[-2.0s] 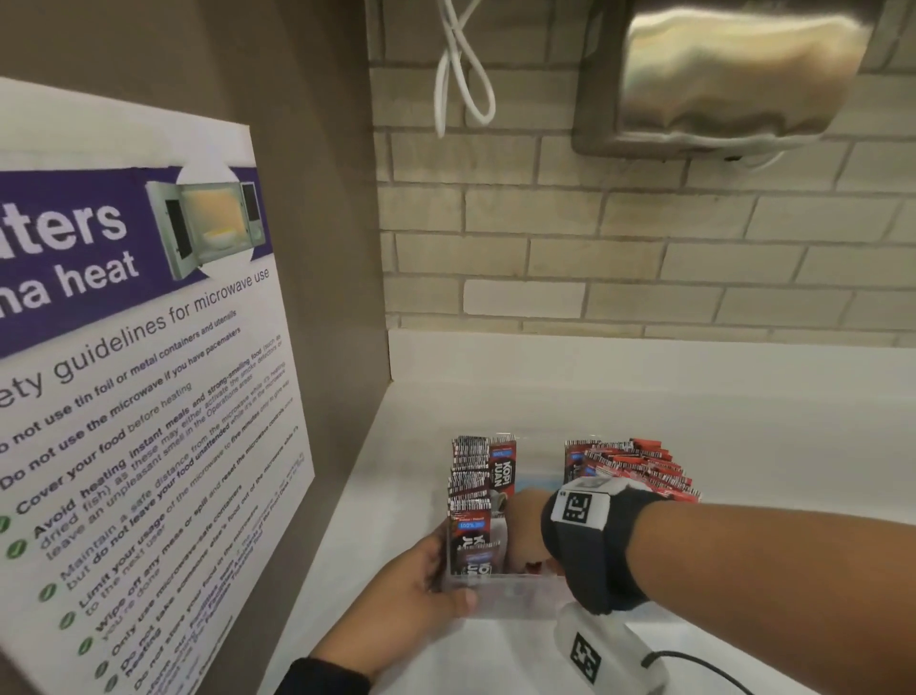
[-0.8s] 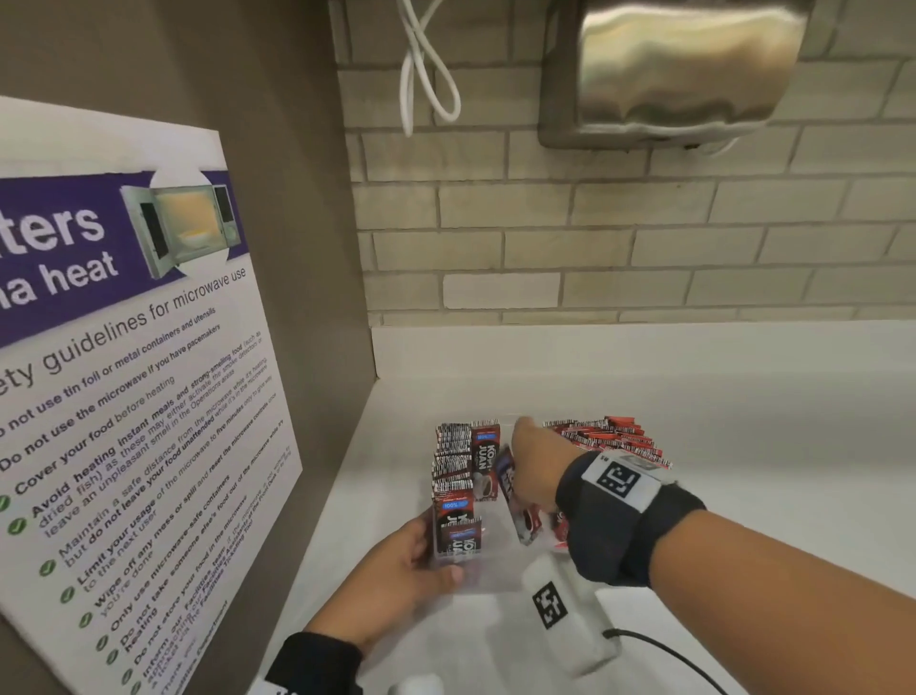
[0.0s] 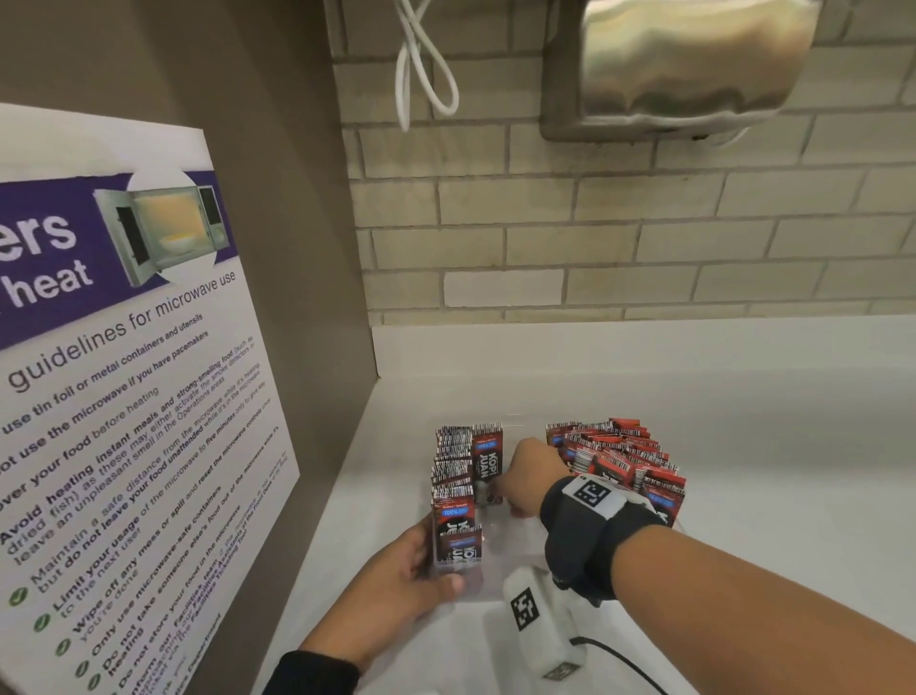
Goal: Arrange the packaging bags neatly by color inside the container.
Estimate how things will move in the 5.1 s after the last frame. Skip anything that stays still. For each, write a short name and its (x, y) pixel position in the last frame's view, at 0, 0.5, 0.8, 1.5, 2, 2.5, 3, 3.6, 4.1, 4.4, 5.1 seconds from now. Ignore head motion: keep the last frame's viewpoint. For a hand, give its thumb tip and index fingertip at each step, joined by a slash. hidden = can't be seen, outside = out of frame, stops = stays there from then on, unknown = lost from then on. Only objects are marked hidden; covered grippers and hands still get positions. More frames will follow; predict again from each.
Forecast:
small bunch of coffee sachets: hidden hidden (655, 515) (644, 514) (665, 481) (703, 427) (719, 423) (739, 402) (726, 402) (729, 408) (698, 410)
loose pile of red coffee sachets: (618, 467) (618, 467) (618, 467) (618, 467) (620, 478) (619, 496) (637, 497) (652, 483) (627, 504) stops
left hand: (471, 591)/(461, 523) (377, 549)/(397, 490) (380, 487)/(420, 447) (607, 527)/(604, 494) (588, 521)/(594, 499) (563, 541)/(555, 543) (581, 535)/(597, 525) (639, 537)/(628, 526) (590, 536)/(566, 489) (602, 543)/(577, 499) (567, 509)/(562, 491)
right hand: (500, 486)/(510, 488) (549, 431)/(534, 429) (637, 453)/(614, 435) (634, 496)/(645, 478) (660, 459)/(654, 454) (715, 407)/(716, 409) (732, 402)/(733, 406) (759, 381)/(756, 384) (741, 383)/(742, 385) (746, 391)/(747, 394) (710, 387)/(712, 390)

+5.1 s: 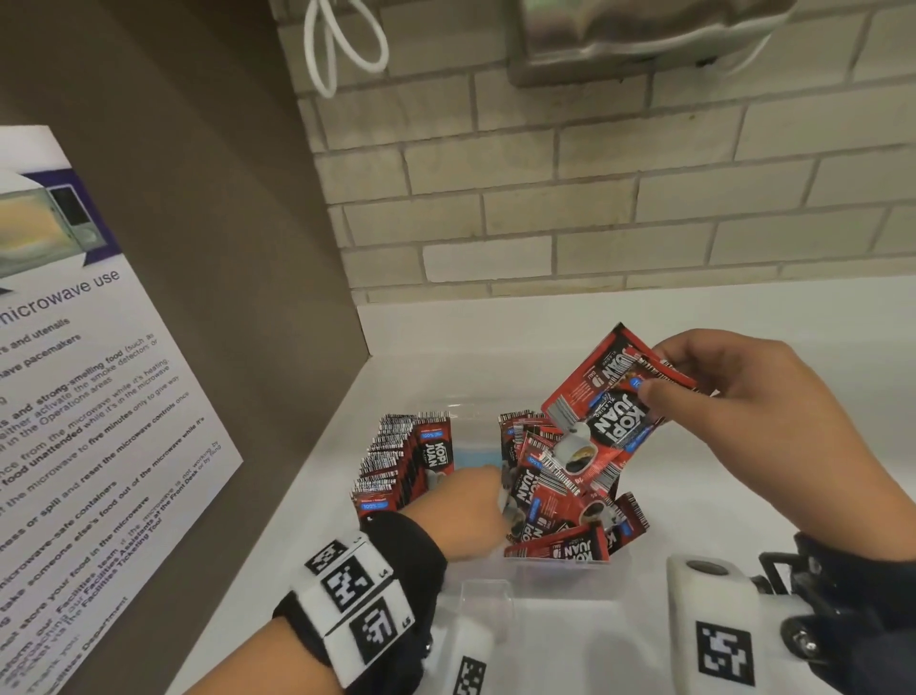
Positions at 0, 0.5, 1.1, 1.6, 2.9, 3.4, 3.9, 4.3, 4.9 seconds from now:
small bunch of coffee sachets: (610, 411) (472, 509) (382, 514) (188, 488) (283, 504) (257, 491) (273, 482) (261, 431) (162, 447)
red and black coffee sachet: hidden hidden (434, 441) (441, 450) (385, 498) (385, 498) (385, 498) (385, 498) hidden
red and black coffee sachet: hidden hidden hidden hidden (306, 468) (312, 424) (341, 486) (358, 446) (429, 460)
loose pile of red coffee sachets: (565, 509) (522, 515) stops
left hand: (503, 505)/(509, 483) (516, 485)/(532, 441) (459, 513)/(447, 499) (253, 481)/(267, 433) (342, 501)/(329, 472) (281, 451)/(327, 445) (333, 510)/(330, 479) (325, 445)/(310, 417) (246, 434)/(214, 412)
right hand: (639, 381)/(638, 386) (485, 449)/(472, 440) (442, 404)/(447, 404) (467, 415)/(460, 417) (315, 442)/(316, 439) (356, 442)/(317, 441) (371, 419)/(326, 392) (378, 462)/(374, 464) (457, 461)/(451, 446)

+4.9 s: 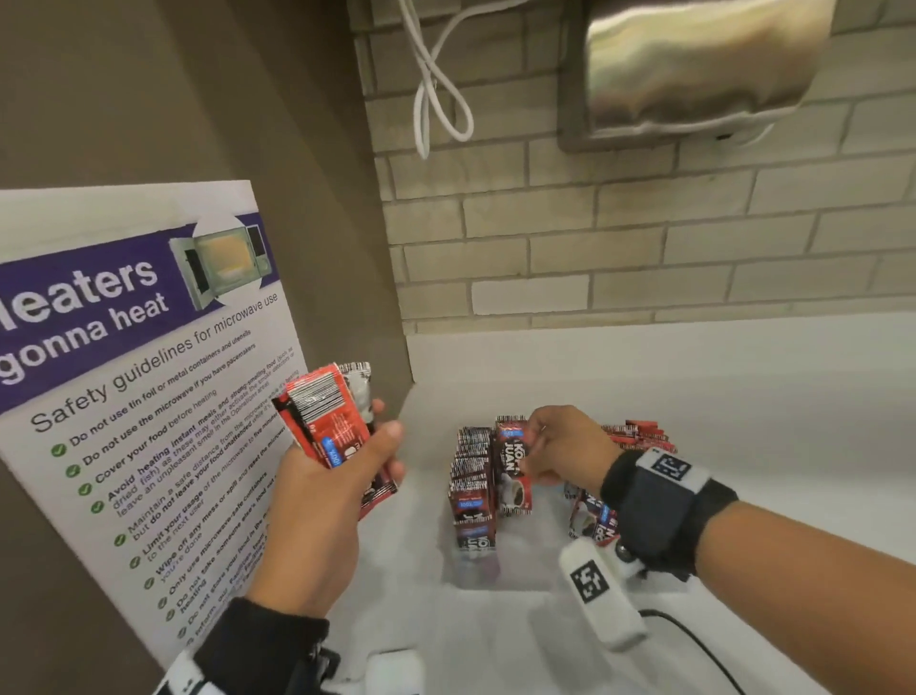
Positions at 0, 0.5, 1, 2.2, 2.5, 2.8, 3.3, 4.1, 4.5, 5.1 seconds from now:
small bunch of coffee sachets: (338, 434) (363, 449) (426, 482) (409, 458) (347, 427) (347, 415) (354, 420) (350, 424) (363, 441) (366, 437)
red and black coffee sachet: hidden hidden hidden (405, 361) (491, 347) (507, 423) (483, 442) (486, 431) (491, 460) (484, 469)
left hand: (397, 427)/(382, 405) (398, 414)/(404, 412) (414, 430)/(449, 451) (467, 488)/(453, 455) (413, 415)/(405, 418) (412, 460)/(405, 416) (413, 473)/(417, 422) (439, 451)/(419, 419) (436, 452)/(419, 432) (439, 445)/(431, 428)
right hand: (535, 468)/(533, 453) (517, 486)/(526, 472) (466, 402)/(472, 415) (462, 440)/(461, 428) (536, 402)/(545, 415) (540, 458)/(538, 458) (526, 486)/(528, 451) (511, 454)/(522, 433) (501, 474)/(532, 477) (518, 510)/(531, 504)

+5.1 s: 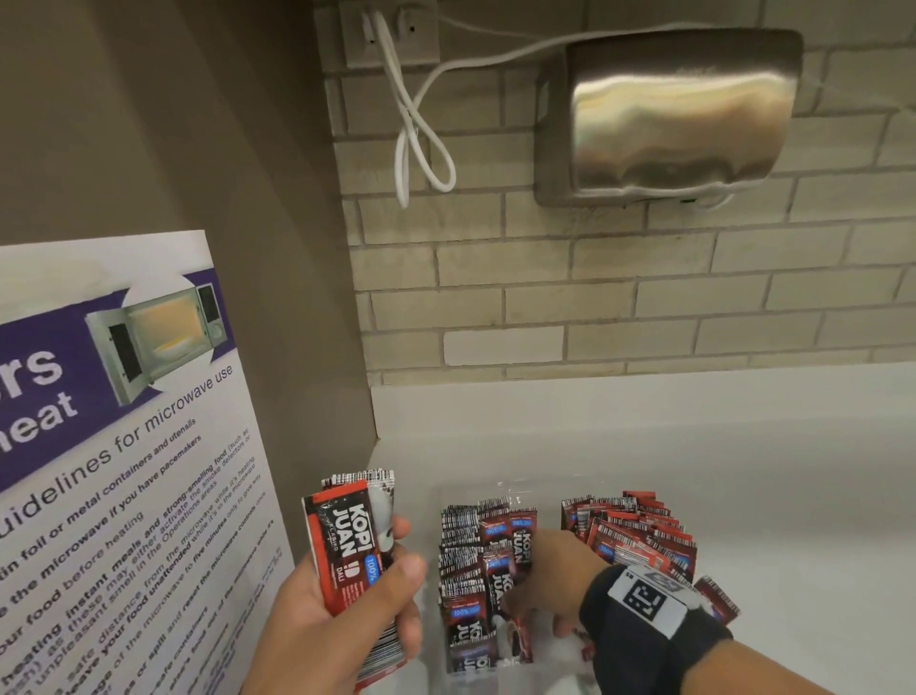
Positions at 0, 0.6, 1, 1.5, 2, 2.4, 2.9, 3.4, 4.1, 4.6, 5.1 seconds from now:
small bunch of coffee sachets: (355, 566) (357, 568) (359, 567) (367, 573) (389, 567) (404, 564) (359, 552) (361, 552) (345, 544) (355, 553) (361, 557)
red and black coffee sachet: (504, 595) (505, 559) (507, 558) (510, 568) (504, 608) (504, 608) (504, 608) (504, 608) hidden hidden hidden
red and black coffee sachet: hidden hidden hidden hidden hidden hidden (415, 524) (456, 560) (519, 570) (505, 582) (503, 575)
left hand: (459, 583)/(432, 538) (463, 655)/(435, 545) (478, 616)/(434, 541) (465, 638)/(446, 548) unknown
right hand: (512, 601)/(525, 591) (514, 581)/(512, 584) (494, 576)/(498, 568) (532, 578)/(534, 590) (549, 545)/(529, 545) (403, 552)/(420, 542) (466, 536)/(409, 535) (456, 546)/(458, 546) (543, 573)/(542, 560) (509, 611)/(525, 605) (504, 603)/(517, 606)

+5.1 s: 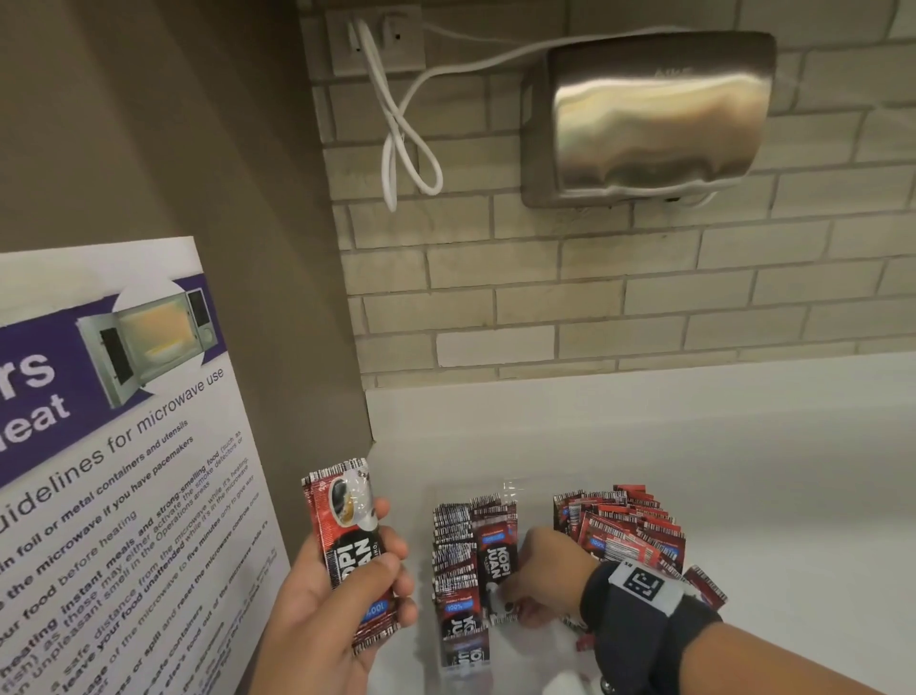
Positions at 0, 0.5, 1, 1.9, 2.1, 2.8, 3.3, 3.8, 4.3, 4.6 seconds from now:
small bunch of coffee sachets: (352, 552) (361, 555) (362, 555) (389, 564) (366, 558) (374, 543) (439, 582) (425, 566) (525, 512) (506, 578)
red and black coffee sachet: (497, 570) (497, 570) (493, 567) (494, 607) (494, 607) (494, 607) (494, 607) (494, 607) (494, 607) hidden
red and black coffee sachet: hidden hidden hidden (443, 558) (435, 546) (477, 517) (459, 562) (430, 557) (528, 503) (509, 571)
left hand: (420, 569)/(405, 507) (414, 570)/(414, 518) (442, 577)/(426, 515) (436, 611)/(434, 531) (420, 567)/(412, 515) (397, 576)/(398, 494) (406, 565)/(397, 504) (422, 569)/(439, 497) (386, 535)/(361, 460) (399, 556)/(413, 511)
right hand: (498, 598)/(511, 601) (496, 595)/(502, 591) (491, 594)/(487, 582) (447, 467)/(434, 451) (457, 525)/(461, 520) (464, 507)/(453, 494) (438, 557)/(430, 562) (430, 547)/(416, 528) (534, 507)/(543, 510) (529, 569)/(531, 573)

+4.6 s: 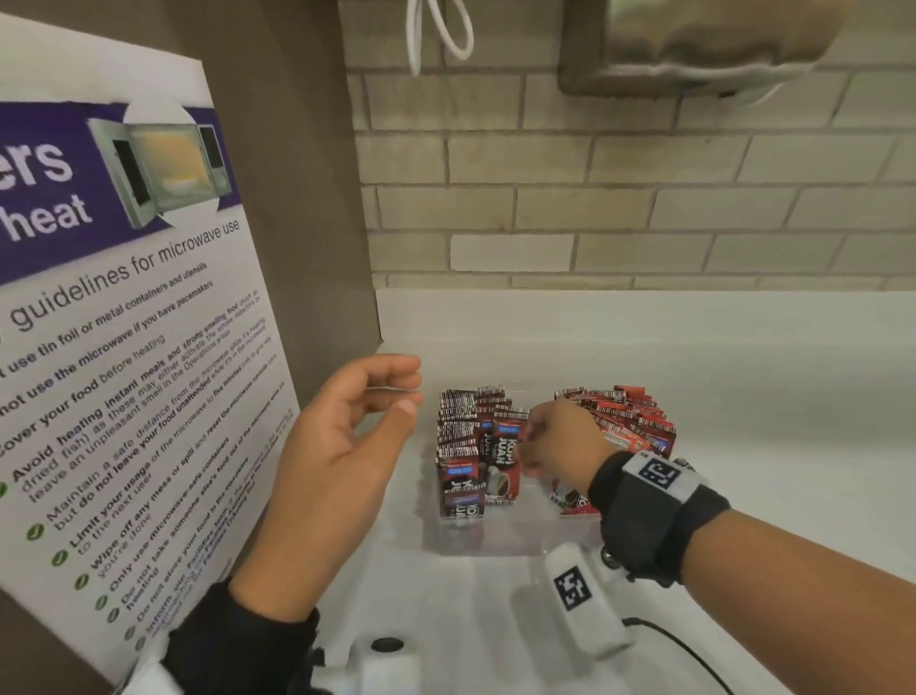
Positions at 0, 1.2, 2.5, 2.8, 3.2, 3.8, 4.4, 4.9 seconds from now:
red and black coffee sachet: (507, 451) (492, 439) hidden hidden hidden hidden hidden hidden
loose pile of red coffee sachets: (618, 434) (618, 434) (618, 434) (618, 434) (655, 450) (641, 450) (638, 447) (633, 440)
left hand: (411, 405)/(427, 365) (475, 535)/(465, 473) (375, 454)/(394, 386) (530, 473)/(566, 427) (584, 468)/(576, 446) (587, 504)/(555, 445) (592, 488)/(594, 455) (578, 473)/(583, 453)
right hand: (525, 452)/(527, 453) (476, 475)/(477, 464) (571, 418)/(540, 398) (689, 407)/(686, 392) (660, 490)/(692, 452) (636, 485)/(629, 421) (622, 480)/(609, 427) (619, 452)/(599, 415)

